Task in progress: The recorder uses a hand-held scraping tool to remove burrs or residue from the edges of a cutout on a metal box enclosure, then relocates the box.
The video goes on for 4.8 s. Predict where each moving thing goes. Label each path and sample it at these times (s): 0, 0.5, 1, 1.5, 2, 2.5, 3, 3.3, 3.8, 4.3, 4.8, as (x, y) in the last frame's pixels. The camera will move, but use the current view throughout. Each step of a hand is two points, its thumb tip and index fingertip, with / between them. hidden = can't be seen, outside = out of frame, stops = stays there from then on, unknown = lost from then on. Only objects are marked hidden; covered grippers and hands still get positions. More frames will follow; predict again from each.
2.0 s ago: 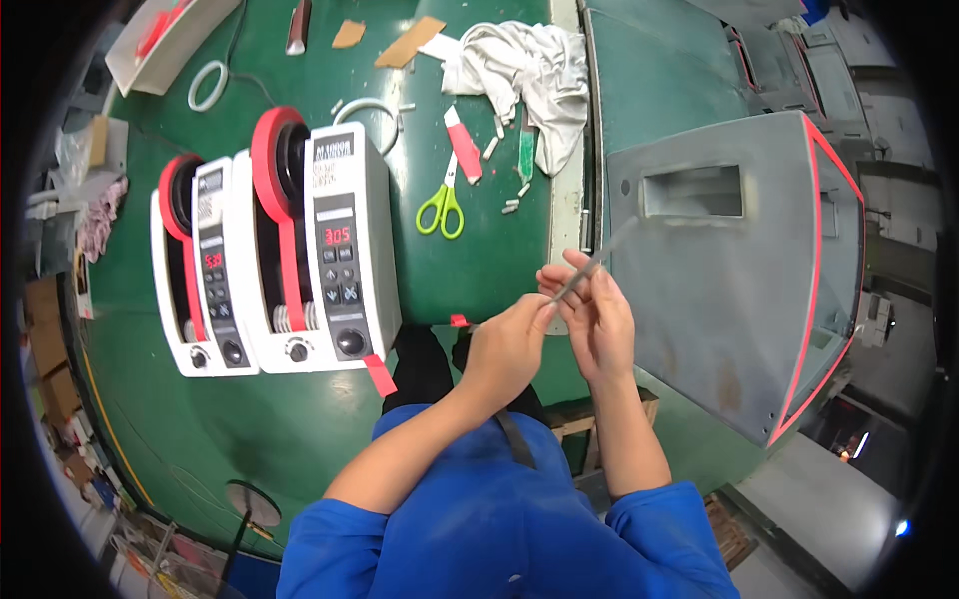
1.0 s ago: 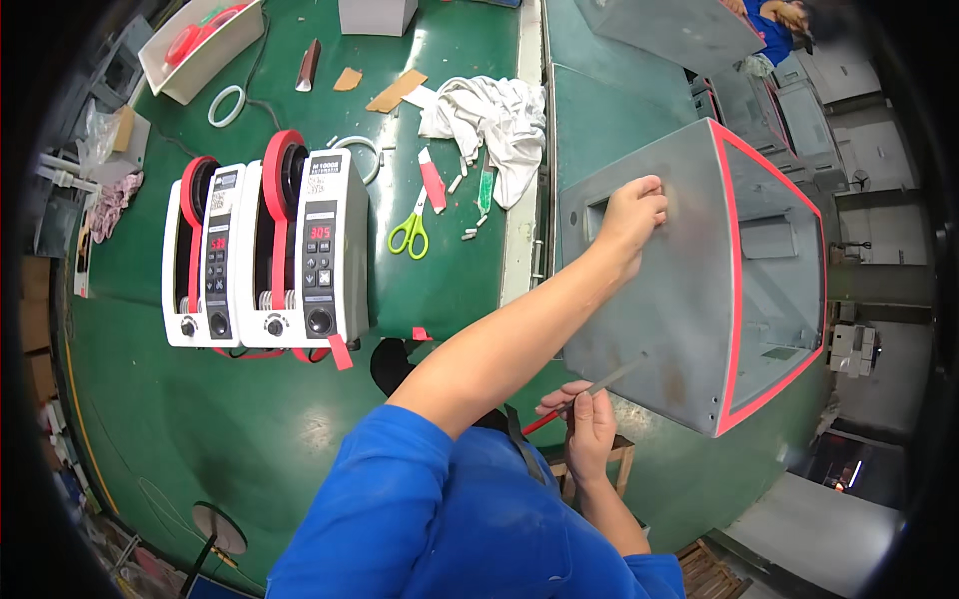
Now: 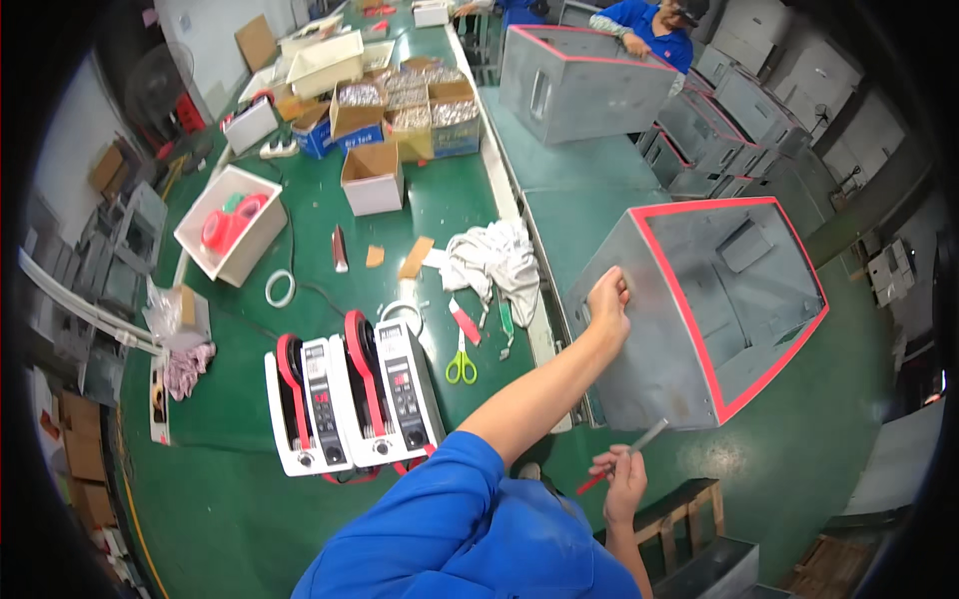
gray metal box enclosure with red-taped rim: (694, 310) (714, 312) (801, 335) (752, 292) (706, 284) (777, 273) (771, 277) stops
flat metal file with red handle: (623, 457) (673, 474) (740, 473) (783, 393) (757, 331) (750, 306) (748, 305) (746, 301) (748, 301) (752, 301) (750, 293)
left hand: (615, 267)/(619, 265) (608, 273)/(610, 269) (769, 410)/(792, 385) (769, 370)/(759, 348) (797, 321)/(799, 301) (791, 252)/(788, 223) (790, 250)/(789, 225) (809, 304)/(807, 292) (760, 315)/(761, 324) (762, 310)/(765, 314) (761, 303)/(766, 307)
right hand: (626, 454)/(613, 452) (677, 471)/(668, 464) (740, 472)/(736, 464) (783, 390)/(780, 384) (760, 335)/(753, 330) (756, 313)/(747, 303) (751, 306)/(742, 304) (750, 302)/(741, 303) (749, 300)/(741, 304) (745, 295)/(745, 304) (741, 289)/(741, 298)

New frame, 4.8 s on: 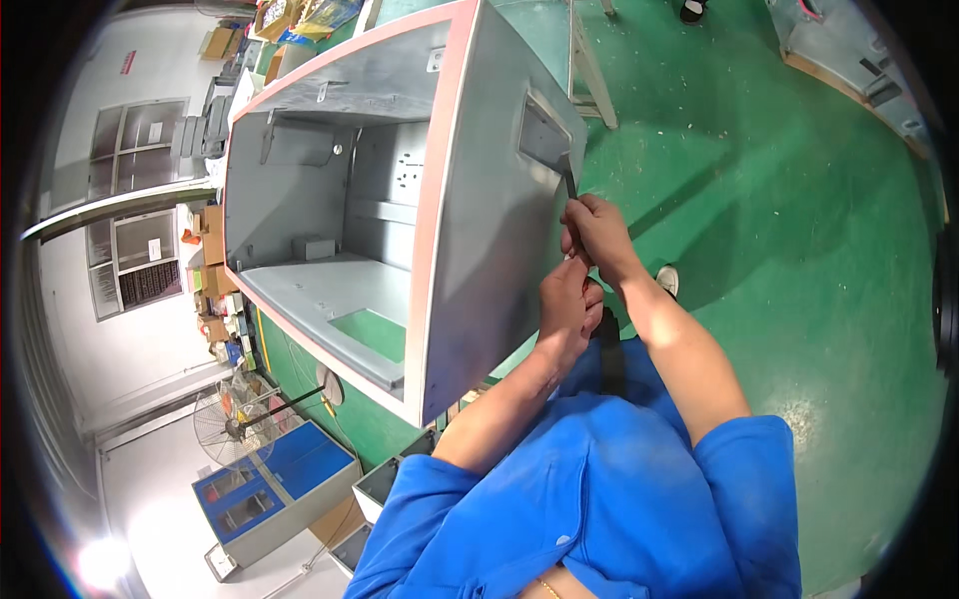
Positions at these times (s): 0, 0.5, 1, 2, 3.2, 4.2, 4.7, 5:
left hand: (581, 259)/(590, 276) (577, 256)/(593, 269) (577, 256)/(592, 272) (576, 260)/(592, 270) (585, 277)/(597, 279) (578, 241)/(582, 258) (580, 246)/(586, 262) (578, 234)/(581, 248)
right hand: (570, 207)/(565, 225) (568, 200)/(565, 221) (570, 210)/(564, 230) (568, 212)/(562, 229) (592, 229)/(580, 230) (569, 217)/(565, 222) (570, 212)/(566, 220) (570, 199)/(565, 208)

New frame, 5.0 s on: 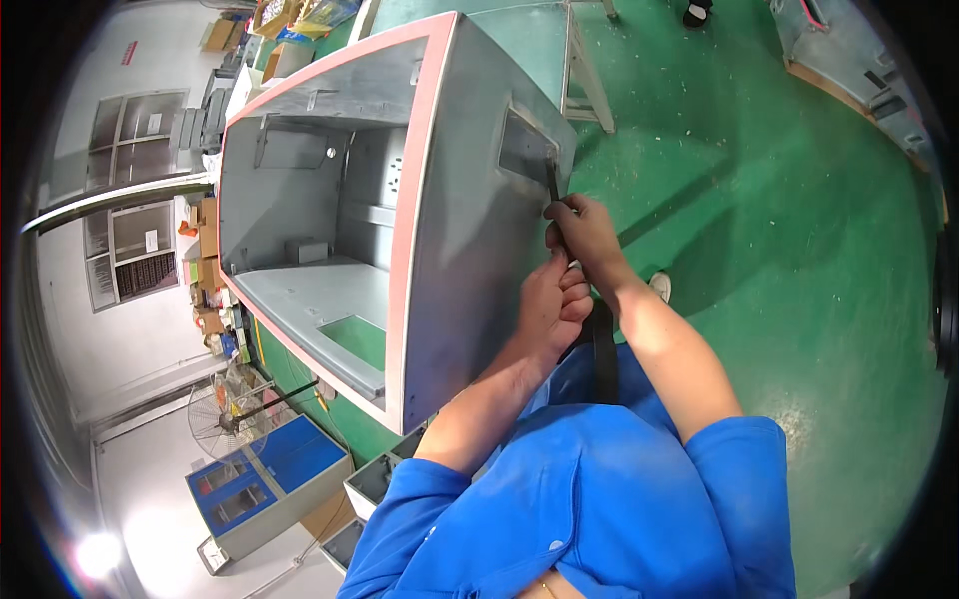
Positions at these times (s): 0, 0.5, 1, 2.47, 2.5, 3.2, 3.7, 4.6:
flat metal file with red handle: (559, 225) (558, 228) (560, 231) (555, 243) (556, 242) (554, 247) (555, 244) (555, 232)

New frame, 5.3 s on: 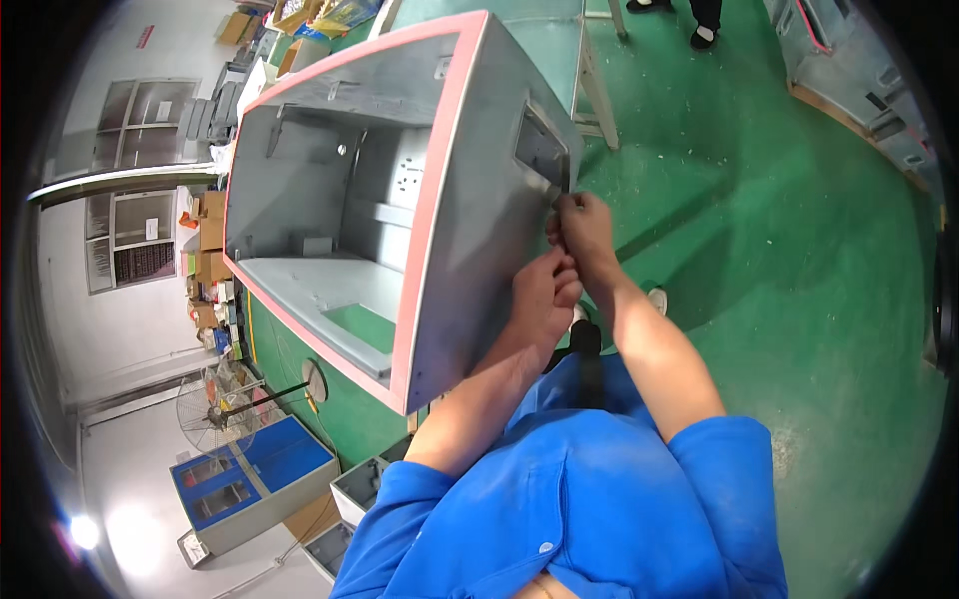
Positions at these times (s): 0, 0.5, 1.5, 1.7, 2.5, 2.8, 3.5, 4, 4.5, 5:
gray metal box enclosure with red-taped rim: (406, 207) (406, 207) (417, 205) (418, 200) (454, 172) stops
flat metal file with red handle: (563, 222) (567, 226) (633, 178) (632, 163) (626, 148) (621, 135) (587, 113) (579, 120) stops
left hand: (564, 244)/(565, 246) (565, 251)/(569, 253) (477, 187)/(436, 97) (475, 190)/(436, 99) (612, 202)/(609, 178) (593, 157)/(595, 154) (571, 163)/(578, 160) stops
right hand: (562, 197)/(557, 205) (563, 208)/(558, 217) (613, 172)/(618, 173) (609, 164)/(616, 165) (629, 145)/(628, 151) (618, 133)/(626, 140) (601, 86)/(580, 107) (595, 88)/(576, 115) (598, 90)/(579, 117) (603, 92)/(582, 118)

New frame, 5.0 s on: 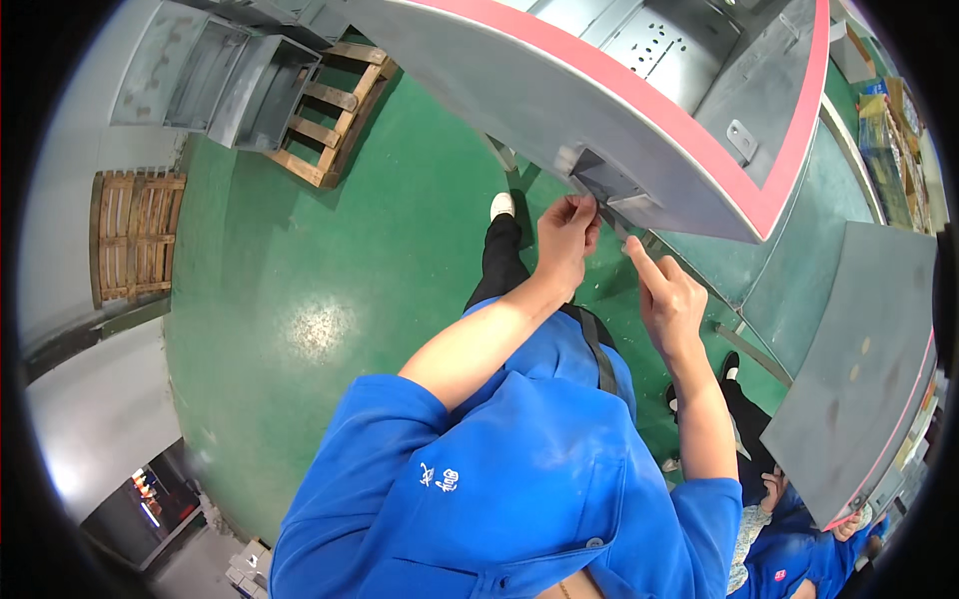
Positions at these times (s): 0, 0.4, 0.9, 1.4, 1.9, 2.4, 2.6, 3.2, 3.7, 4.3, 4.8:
flat metal file with red handle: (632, 243) (634, 248) (631, 251) (628, 251) (619, 250) (624, 239) (618, 236) (622, 232) (618, 230) (590, 265) (555, 266)
left hand: (593, 200)/(593, 211) (594, 204)/(593, 214) (590, 201)/(591, 213) (587, 202)/(588, 214) (585, 201)/(586, 212) (581, 191)/(583, 203) (576, 188)/(581, 204) (579, 184)/(582, 199) (574, 191)/(576, 203) (573, 201)/(571, 207) (562, 208)/(562, 215)
right hand: (653, 282)/(636, 246) (650, 281)/(635, 245) (643, 283)/(633, 247) (637, 285)/(628, 248) (629, 284)/(623, 252) (635, 272)/(628, 236) (629, 267)/(623, 232) (630, 254)/(623, 228) (613, 263)/(614, 231) (591, 280)/(590, 258) (548, 282)/(554, 260)

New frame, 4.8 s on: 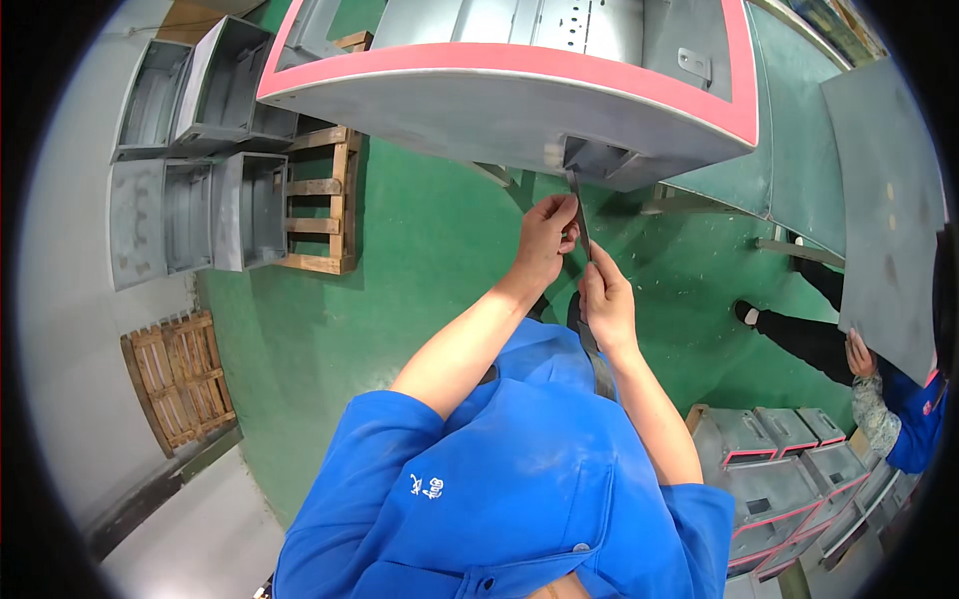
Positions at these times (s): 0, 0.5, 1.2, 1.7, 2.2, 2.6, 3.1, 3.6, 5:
gray metal box enclosure with red-taped rim: (517, 72) (517, 72) (516, 61) (518, 59) (514, 62) (515, 55) (517, 46) outside (513, 39)
flat metal file with red handle: (589, 252) (569, 247) (560, 237) (559, 225) (554, 227) (554, 214) (547, 211) (540, 218) (542, 226)
left hand: (572, 197)/(575, 203) (484, 102)/(467, 61) (526, 36)/(524, 33) (516, 28)/(514, 36) (515, 35)/(510, 38) (520, 26)/(499, 45) (516, 21)/(496, 44) (479, 38)/(494, 39) (516, 28)/(487, 58)
right hand: (589, 269)/(586, 247) (570, 269)/(572, 239) (560, 251)/(569, 223) (549, 249)/(568, 217) (548, 249)/(564, 218) (536, 257)/(564, 218) (532, 254)/(562, 213) (547, 226)/(546, 207) (557, 197)/(542, 220)

